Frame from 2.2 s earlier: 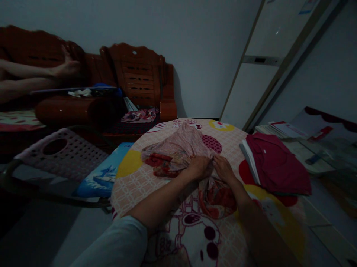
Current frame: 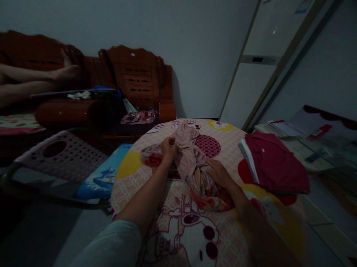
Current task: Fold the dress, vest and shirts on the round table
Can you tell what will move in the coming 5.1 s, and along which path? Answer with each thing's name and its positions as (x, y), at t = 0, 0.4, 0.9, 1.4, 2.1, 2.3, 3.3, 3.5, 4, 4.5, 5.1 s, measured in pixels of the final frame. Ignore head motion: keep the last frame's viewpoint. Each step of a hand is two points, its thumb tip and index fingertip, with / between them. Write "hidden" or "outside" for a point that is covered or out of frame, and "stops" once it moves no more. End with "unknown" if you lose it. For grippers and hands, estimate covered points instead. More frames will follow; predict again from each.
pink floral shirt: (193, 162) (193, 164) (195, 163) (201, 162) (196, 159) (200, 158) (197, 161) (197, 161) (190, 157) (190, 156) (201, 163)
left hand: (176, 144)/(176, 141) (196, 162)/(199, 162) (186, 150)/(189, 148) (165, 147)/(164, 145) (166, 147)/(163, 146) (167, 147)/(163, 145) (156, 146)/(156, 141) (172, 146)/(173, 141) (218, 172)/(213, 155) (213, 164)/(216, 164) (224, 204)/(243, 188)
right hand: (208, 170)/(204, 160) (207, 170)/(202, 164) (224, 156)/(221, 157) (259, 154)/(256, 152) (217, 152)/(216, 152) (239, 137)/(236, 136) (233, 158)/(235, 158) (233, 160)/(233, 161) (212, 160)/(213, 161) (219, 153)/(218, 155) (222, 161)/(219, 152)

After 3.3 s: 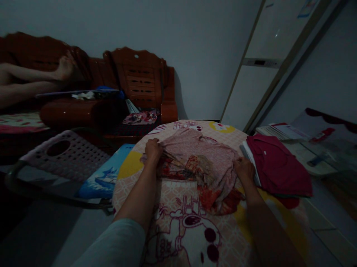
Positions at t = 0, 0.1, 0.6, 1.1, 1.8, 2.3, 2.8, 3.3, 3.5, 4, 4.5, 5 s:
pink floral shirt: (199, 162) (198, 162) (192, 159) (192, 158) (203, 164) (205, 164) (205, 166) (209, 172) (210, 173) (210, 173) (216, 181) (215, 180)
left hand: (159, 147)/(158, 142) (174, 147)/(175, 142) (220, 174)/(215, 157) (215, 166)/(218, 166) (226, 207)/(245, 191) (227, 208)/(247, 194) (228, 214)/(250, 202) (233, 230)/(258, 228) (236, 238)/(255, 238) (242, 237)/(250, 242) (216, 157)/(219, 155) (213, 149)/(209, 156)
right hand: (235, 160)/(237, 160) (234, 162)/(235, 163) (214, 161)/(215, 162) (221, 155)/(220, 157) (224, 163)/(221, 153) (228, 160)/(226, 149) (226, 160)/(223, 152) (224, 169)/(221, 159) (230, 168)/(230, 167) (224, 175)/(226, 176) (225, 157)/(223, 157) (220, 167)/(215, 162)

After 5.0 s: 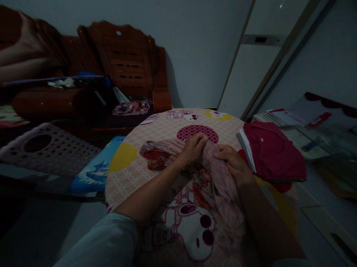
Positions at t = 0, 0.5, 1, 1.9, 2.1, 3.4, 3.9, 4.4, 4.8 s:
right hand: (215, 157)/(210, 152) (215, 161)/(210, 156) (215, 162)/(211, 153) (220, 161)/(209, 149) (221, 164)/(209, 147) (217, 152)/(218, 149) (216, 148)/(217, 148) (217, 143)/(218, 145) (216, 143)/(217, 146)

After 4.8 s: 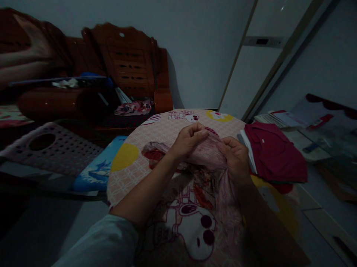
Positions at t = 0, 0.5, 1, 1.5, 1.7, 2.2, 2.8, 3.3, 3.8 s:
pink floral shirt: (212, 169) (211, 169) (208, 164) (207, 160) (207, 160) (207, 161) (206, 167) (206, 167) (206, 175)
left hand: (212, 132)/(203, 136) (212, 132)/(202, 138) (193, 123)/(187, 128) (186, 123)/(184, 126) (187, 124)/(184, 128) (191, 126)/(185, 129) (194, 134)/(191, 135) (185, 136)/(191, 135) (223, 164)/(222, 153)
right hand: (217, 144)/(218, 146) (217, 144)/(218, 146) (214, 157)/(215, 154) (229, 151)/(233, 151) (232, 150)/(235, 150) (232, 149)/(234, 149) (229, 148)/(233, 149) (226, 155)/(227, 157) (226, 152)/(228, 151)

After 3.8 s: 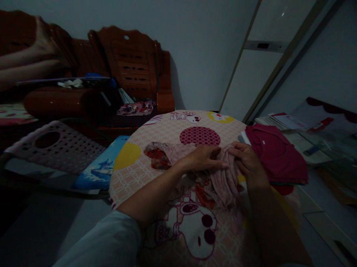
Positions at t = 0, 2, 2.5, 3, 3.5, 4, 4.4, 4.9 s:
pink floral shirt: (208, 175) (215, 149) (233, 189) (209, 171) (209, 172) (209, 174) (208, 167) (200, 155)
left hand: (225, 164)/(223, 154) (191, 146)/(203, 139) (198, 183)/(208, 165) (196, 159)/(196, 162) (192, 151)/(190, 153) (192, 153)/(194, 156) (185, 136)/(186, 138) (168, 120)/(170, 113)

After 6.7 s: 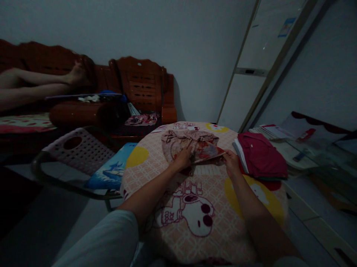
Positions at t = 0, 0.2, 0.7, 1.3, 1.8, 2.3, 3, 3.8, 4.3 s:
pink floral shirt: (192, 146) (196, 147) (198, 149) (198, 161) (196, 169) (199, 171) (197, 172) (197, 170) (196, 169)
left hand: (187, 161)/(192, 149) (178, 154)/(184, 146) (169, 156)/(176, 153) (163, 176)/(162, 178) (156, 192)/(152, 191) (182, 153)/(183, 155) (189, 152)/(190, 148) (180, 138)/(180, 138) (180, 129)/(179, 130)
right hand: (221, 153)/(221, 153) (231, 153)/(230, 153) (241, 161)/(237, 161) (248, 184)/(244, 187) (250, 197)/(254, 202) (226, 164)/(221, 165) (220, 139)/(220, 133) (220, 153)/(219, 151) (220, 153)/(219, 151)

